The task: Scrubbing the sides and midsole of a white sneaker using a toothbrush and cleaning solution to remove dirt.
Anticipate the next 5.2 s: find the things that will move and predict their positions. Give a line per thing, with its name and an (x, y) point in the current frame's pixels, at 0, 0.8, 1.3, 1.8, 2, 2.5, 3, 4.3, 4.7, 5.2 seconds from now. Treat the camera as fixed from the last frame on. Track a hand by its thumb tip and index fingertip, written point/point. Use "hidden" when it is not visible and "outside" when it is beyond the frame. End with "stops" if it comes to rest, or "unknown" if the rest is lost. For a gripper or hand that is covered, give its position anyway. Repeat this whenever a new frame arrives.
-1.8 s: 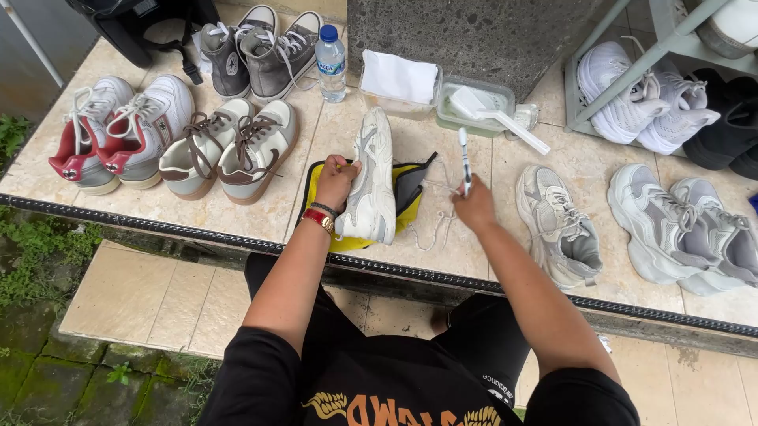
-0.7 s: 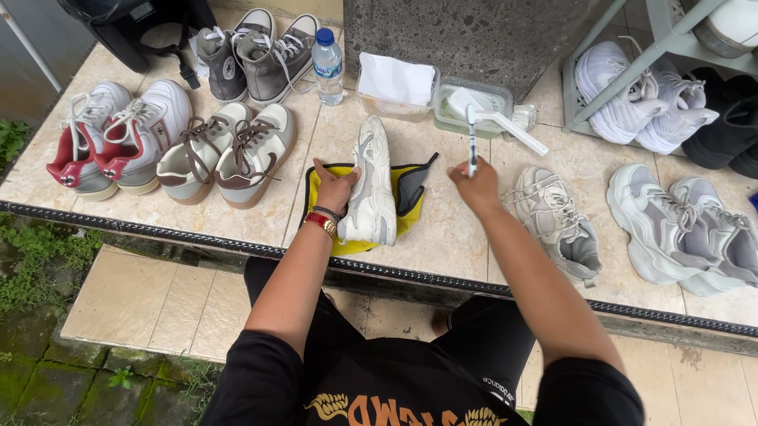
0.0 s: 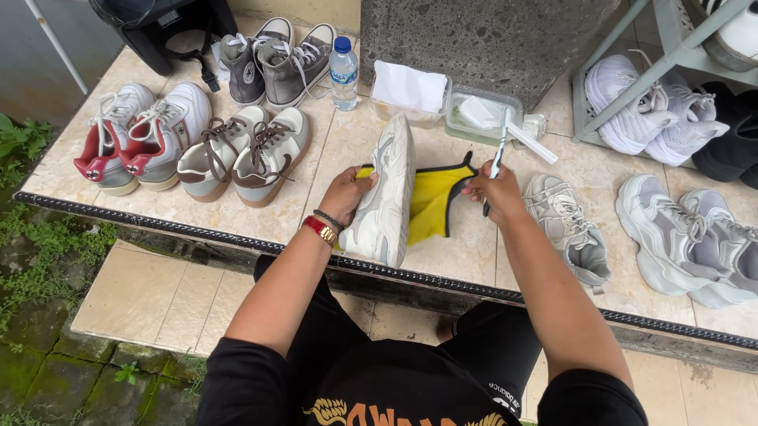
white and grey unlaced sneaker: (385, 195) (364, 217) (405, 184) (426, 197) (429, 199) (432, 194) (423, 192) (423, 197) (427, 197) (429, 199)
white and blue toothbrush: (497, 159) (480, 200) (463, 189) (486, 190) (479, 188) (480, 204) (450, 181) (444, 161) (442, 136) (439, 135)
grey and yellow cloth: (422, 201) (413, 183) (403, 201) (400, 202) (400, 202) (418, 207) stops
left hand: (379, 176)/(374, 172) (351, 197)/(348, 180) (390, 174)/(385, 162) (410, 178)/(406, 161) (415, 180)/(411, 161) (410, 177)/(410, 154) (415, 153)/(407, 155) (419, 160)/(408, 153) (424, 164)/(415, 139) (424, 164)/(414, 138)
right hand: (469, 184)/(484, 177) (468, 242)/(477, 231) (447, 225)/(462, 197) (463, 214)/(475, 217) (476, 207)/(476, 204) (469, 233)/(476, 206) (460, 204)/(455, 187) (463, 179)/(450, 160) (460, 146)/(447, 133) (459, 144)/(443, 133)

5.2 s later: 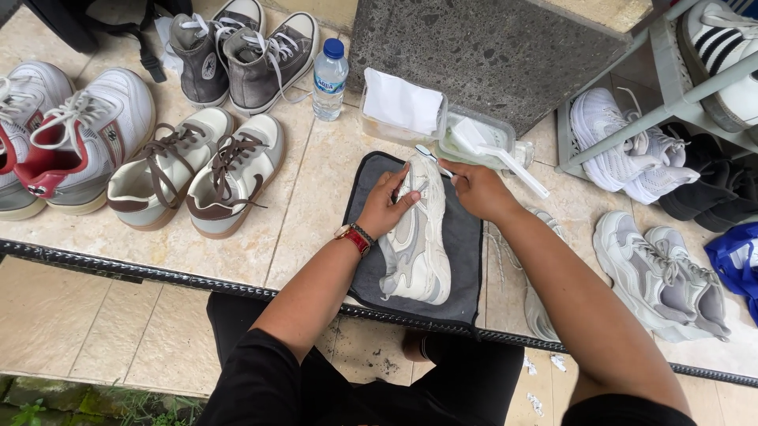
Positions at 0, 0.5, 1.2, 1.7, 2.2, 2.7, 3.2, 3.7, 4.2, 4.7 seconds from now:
white and blue toothbrush: (438, 166) (441, 174) (441, 168) (448, 201) (450, 215) (449, 222) (445, 205) (445, 201) (453, 244) (450, 239)
right hand: (461, 179)/(442, 164) (466, 187)/(447, 171) (461, 184)/(444, 165) (469, 225)/(454, 202) (471, 244)/(454, 217) (466, 252)/(452, 225) (459, 227)/(446, 202) (459, 225)/(447, 202) (469, 268)/(460, 243) (465, 264)/(455, 241)

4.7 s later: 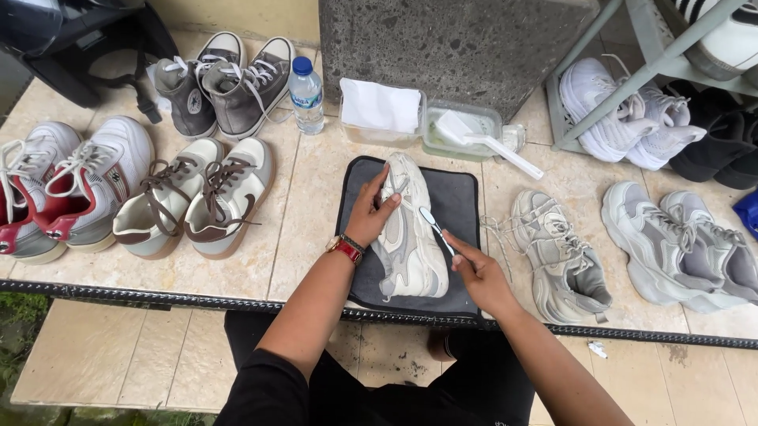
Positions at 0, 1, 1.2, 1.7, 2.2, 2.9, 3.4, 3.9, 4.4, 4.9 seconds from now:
white and blue toothbrush: (439, 233) (425, 179) (438, 219) (426, 175) (427, 172) (434, 182) (451, 235) (442, 236) (440, 230) (455, 262)
left hand: (397, 197)/(384, 165) (395, 196)/(385, 167) (395, 197)/(384, 167) (394, 195)/(386, 165) (395, 196)/(389, 167) (394, 195)/(387, 165) (393, 191)/(385, 163) (392, 192)/(385, 164) (393, 190)/(385, 162) (416, 210)/(383, 176)
right hand: (458, 256)/(444, 234) (445, 198)/(431, 178) (455, 245)/(438, 217) (447, 193)/(432, 173) (447, 188)/(433, 170) (451, 204)/(439, 180) (471, 259)/(460, 237) (461, 259)/(450, 237) (463, 252)/(447, 231) (473, 297)/(464, 270)

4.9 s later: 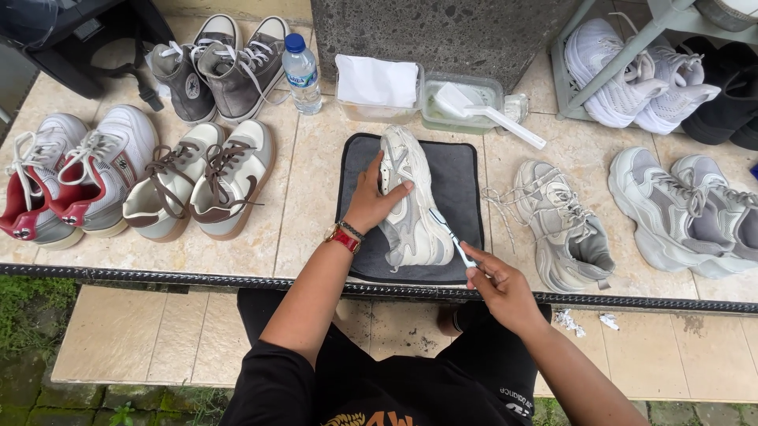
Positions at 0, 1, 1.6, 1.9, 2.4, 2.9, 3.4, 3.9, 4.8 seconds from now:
white and blue toothbrush: (451, 235) (442, 233) (442, 226) (434, 216) (435, 223) (435, 225) (435, 228) (430, 218) (438, 224)
left hand: (412, 185)/(379, 154) (391, 179)/(379, 156) (389, 180)/(378, 158) stops
right hand: (470, 269)/(461, 243) (459, 266)/(450, 236) (459, 258)/(452, 231) (452, 245)/(441, 219) (455, 254)/(443, 227) (453, 261)/(443, 234) (453, 261)/(444, 234) (445, 249)/(437, 221) (456, 259)/(447, 230)

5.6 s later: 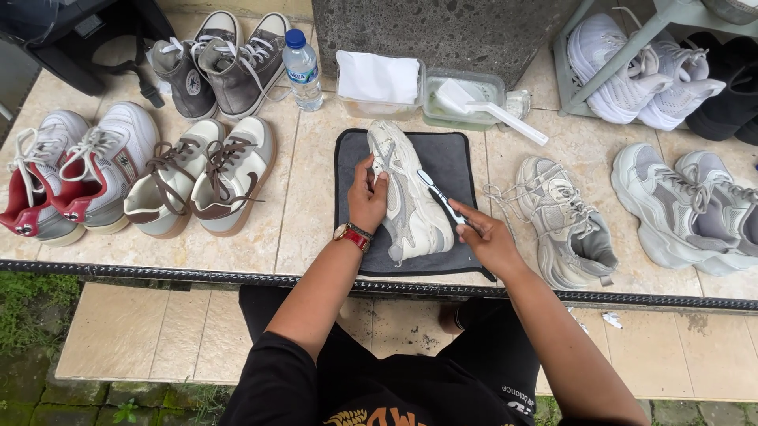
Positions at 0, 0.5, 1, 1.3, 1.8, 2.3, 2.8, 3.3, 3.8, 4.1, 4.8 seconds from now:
white and grey unlaced sneaker: (409, 193) (407, 194) (405, 194) (404, 194) (397, 202) (398, 210) (398, 212) (397, 212) (395, 217) (396, 218) (398, 211)
white and blue toothbrush: (442, 198) (437, 204) (453, 222) (459, 161) (460, 137) (445, 80) (394, 92) (423, 79) (400, 102) (418, 111) (422, 132)
grey and yellow cloth: (406, 202) (406, 202) (406, 202) (406, 202) (401, 210) (394, 202) (391, 205) stops
left hand: (381, 174)/(374, 155) (382, 174)/(376, 154) (380, 174)/(376, 155) (378, 174)/(374, 153) (372, 174)/(371, 153) (381, 182)/(382, 159) (386, 180)/(383, 160) (382, 181)/(384, 164) (380, 182)/(382, 166) (381, 182)/(385, 165) (377, 180)/(379, 163)
right hand: (459, 226)/(451, 199) (464, 220)/(455, 212) (477, 234)/(468, 226) (463, 174)/(460, 176) (459, 158)/(466, 158) (417, 122)/(427, 105) (381, 117)/(386, 131) (415, 103)/(414, 116) (385, 118)/(391, 136) (397, 121)/(400, 142) (399, 129)/(399, 135)

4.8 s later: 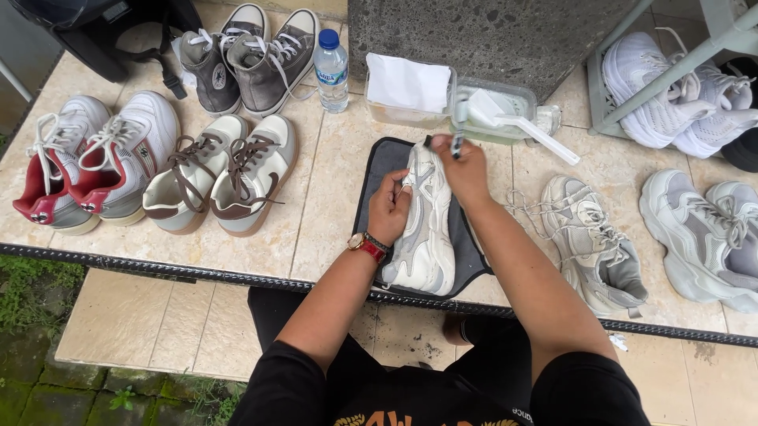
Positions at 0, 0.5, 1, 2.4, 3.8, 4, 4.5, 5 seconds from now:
white and blue toothbrush: (457, 144) (458, 139) (478, 143) (442, 103) (463, 157) (481, 122) (447, 172) (461, 163)
right hand: (433, 140)/(432, 145) (431, 143)/(430, 147) (450, 157)/(450, 163) (441, 137)/(441, 140) (449, 189)/(449, 187) (463, 152)/(460, 157) (437, 195)/(437, 192) (442, 187)/(448, 187)

